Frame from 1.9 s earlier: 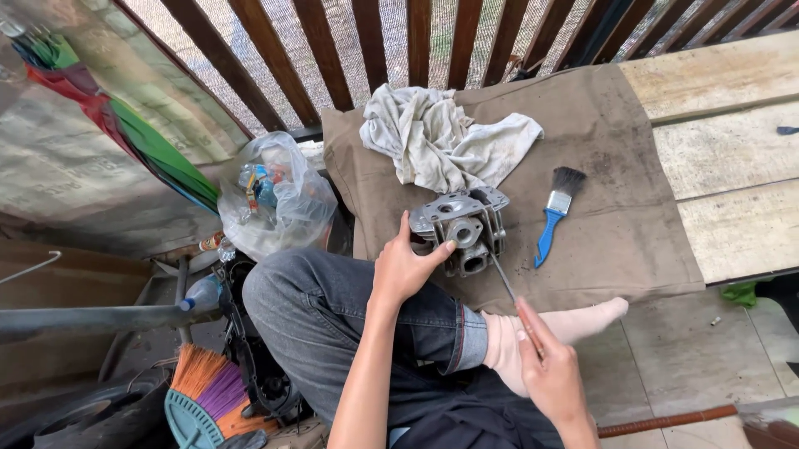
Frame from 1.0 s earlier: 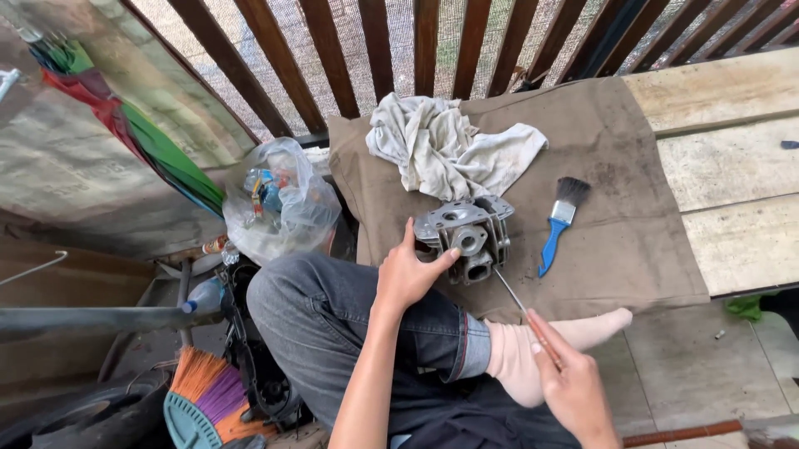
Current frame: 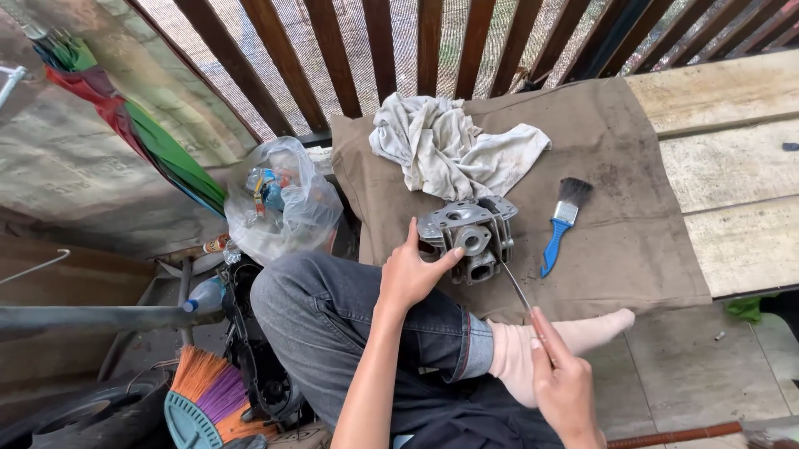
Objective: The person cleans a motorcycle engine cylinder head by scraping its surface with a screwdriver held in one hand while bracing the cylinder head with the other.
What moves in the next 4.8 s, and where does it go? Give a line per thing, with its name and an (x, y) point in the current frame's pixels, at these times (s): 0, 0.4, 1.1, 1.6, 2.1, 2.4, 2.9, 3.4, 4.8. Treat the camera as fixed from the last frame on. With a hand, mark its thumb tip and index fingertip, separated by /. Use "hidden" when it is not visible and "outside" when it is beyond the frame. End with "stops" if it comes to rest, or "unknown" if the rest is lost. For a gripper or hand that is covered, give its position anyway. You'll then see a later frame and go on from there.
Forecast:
knife with orange-brown handle: (529, 311) (519, 296) (514, 297) (514, 298) (512, 290) (511, 302) (511, 294) stops
right hand: (531, 340)/(532, 307) (527, 329)/(529, 292) (517, 329)/(524, 294) (516, 324)/(522, 288) stops

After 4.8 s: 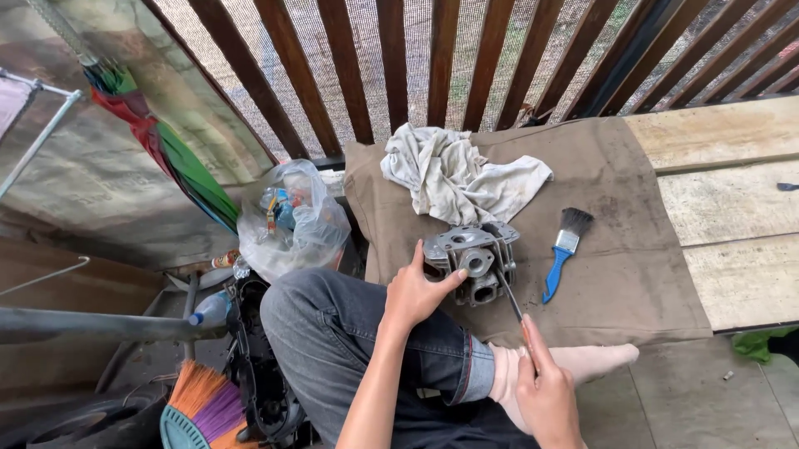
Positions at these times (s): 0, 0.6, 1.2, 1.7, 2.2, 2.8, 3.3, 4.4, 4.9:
knife with orange-brown handle: (521, 321) (516, 317) (519, 317) (521, 317) (520, 324) (529, 306) (522, 315) (516, 313) (502, 343)
right hand: (523, 355)/(527, 316) (520, 354)/(524, 317) (524, 357)/(526, 318) (526, 356)/(528, 317) (524, 355)/(529, 318) (531, 343)/(533, 304) (537, 340)/(534, 301) (534, 358)/(517, 314) (510, 368)/(511, 333)

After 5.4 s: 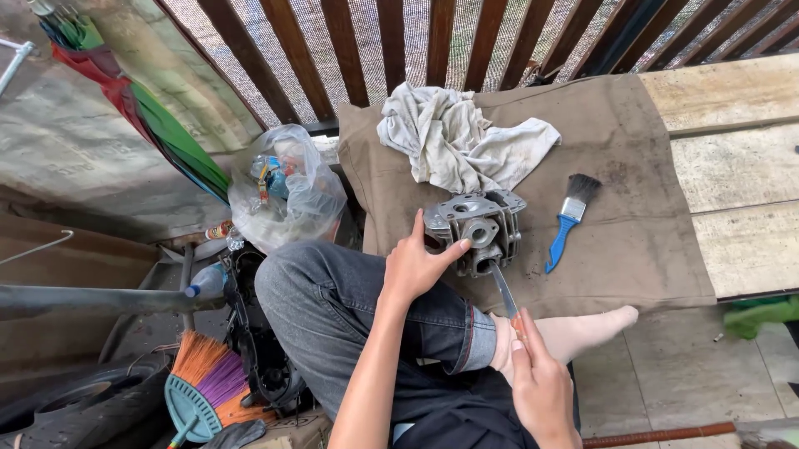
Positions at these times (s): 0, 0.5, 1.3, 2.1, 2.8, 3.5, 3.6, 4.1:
knife with orange-brown handle: (513, 316) (508, 319) (515, 322) (505, 277) (520, 285) (423, 287) (445, 271) (454, 268)
left hand: (467, 249)/(415, 211) (468, 249)/(417, 211) (467, 250)/(416, 211) (358, 215)/(394, 214) (359, 213)/(398, 213) (304, 242)/(364, 204) (306, 242)/(370, 205) (319, 236)/(389, 205)
right hand: (514, 343)/(520, 310) (520, 340)/(519, 315) (528, 345)/(503, 337) (505, 296)/(503, 296) (507, 295)/(505, 289) (441, 299)/(437, 294) (443, 296)/(440, 291) (453, 296)/(451, 293)

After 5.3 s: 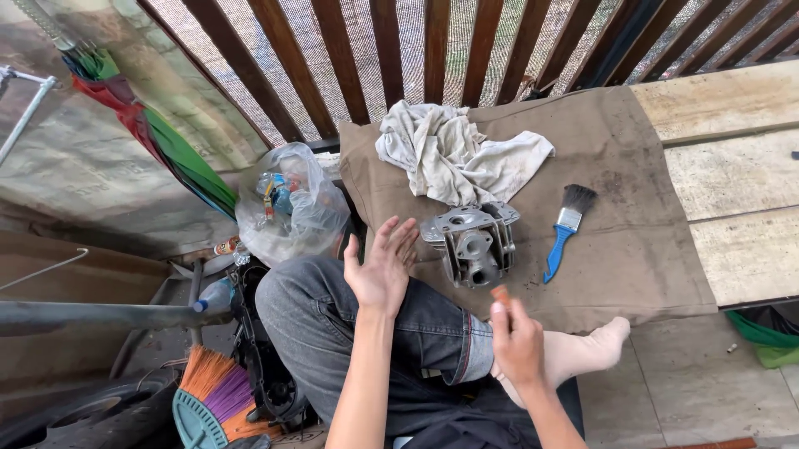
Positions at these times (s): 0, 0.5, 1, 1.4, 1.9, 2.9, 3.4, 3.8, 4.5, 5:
knife with orange-brown handle: (498, 289) (450, 304) (456, 296) (447, 306) (499, 283) (504, 284) (481, 289) (521, 280) (533, 290) (524, 277)
left hand: (355, 235)/(401, 219) (344, 237)/(398, 212) (347, 239)/(400, 212) (344, 239)/(399, 213) (360, 236)/(404, 219) (409, 234)/(416, 261) (416, 235)/(421, 261) (418, 237)/(423, 261) (421, 237)/(423, 262) (449, 249)/(440, 275)
right hand: (490, 309)/(491, 309) (462, 316)/(462, 305) (460, 315)/(460, 304) (457, 315)/(459, 307) (494, 304)/(491, 307) (497, 303)/(496, 314) (494, 304)/(495, 314) (517, 298)/(507, 310) (536, 319)/(544, 288) (529, 320)/(528, 276)

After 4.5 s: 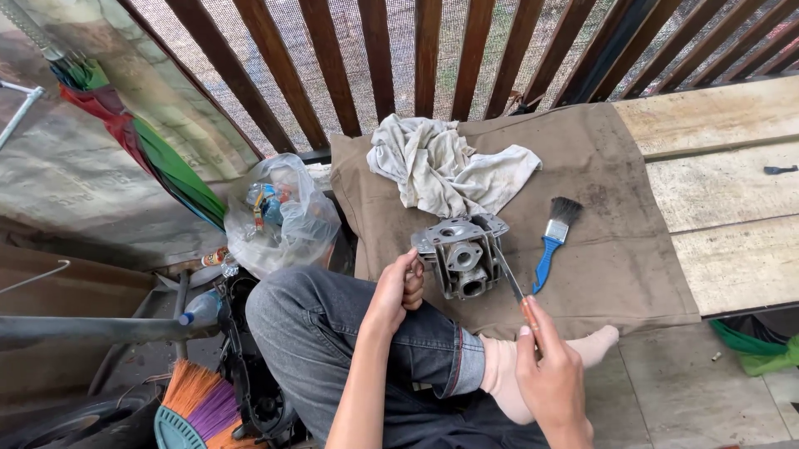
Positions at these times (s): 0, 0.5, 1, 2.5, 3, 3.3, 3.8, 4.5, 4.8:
left hand: (411, 250)/(414, 274) (439, 261)/(431, 287) (440, 262)/(425, 284) (444, 266)/(430, 291) (443, 267)/(429, 291) (443, 267)/(428, 291) (443, 268)/(426, 293) (444, 265)/(428, 289) (449, 271)/(437, 295)
right hand: (526, 329)/(533, 298) (518, 330)/(517, 287) (525, 329)/(523, 291) (531, 329)/(531, 293) (527, 329)/(530, 293) (527, 330)/(528, 293) (529, 328)/(530, 293) (535, 327)/(536, 291) (534, 324)/(537, 290)

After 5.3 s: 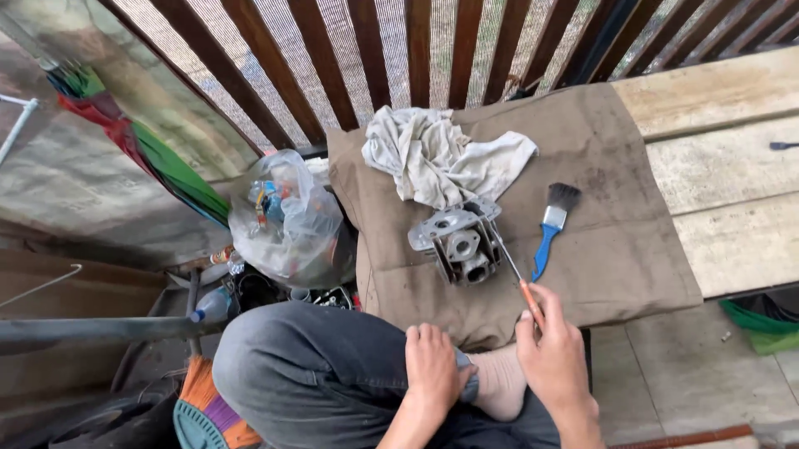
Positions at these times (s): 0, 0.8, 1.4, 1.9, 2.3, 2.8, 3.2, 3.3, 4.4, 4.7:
knife with orange-brown handle: (522, 282) (518, 293) (523, 286) (522, 303) (510, 300) (514, 320) (514, 301) (519, 315) (518, 304) (517, 305)
left hand: (477, 373)/(440, 347) (465, 299)/(418, 282) (470, 275)/(420, 260) (478, 283)/(428, 255) (480, 285)/(425, 256) (480, 286)/(426, 255) (476, 287)/(428, 255) (474, 287)/(431, 255) (474, 287)/(436, 261) (474, 287)/(437, 261)
right hand: (524, 319)/(527, 287) (524, 321)/(525, 288) (529, 320)/(528, 287) (528, 334)/(530, 303) (518, 331)/(520, 297) (516, 346)/(520, 316) (517, 330)/(522, 303) (519, 337)/(525, 311) (521, 332)/(525, 302) (519, 333)/(523, 303)

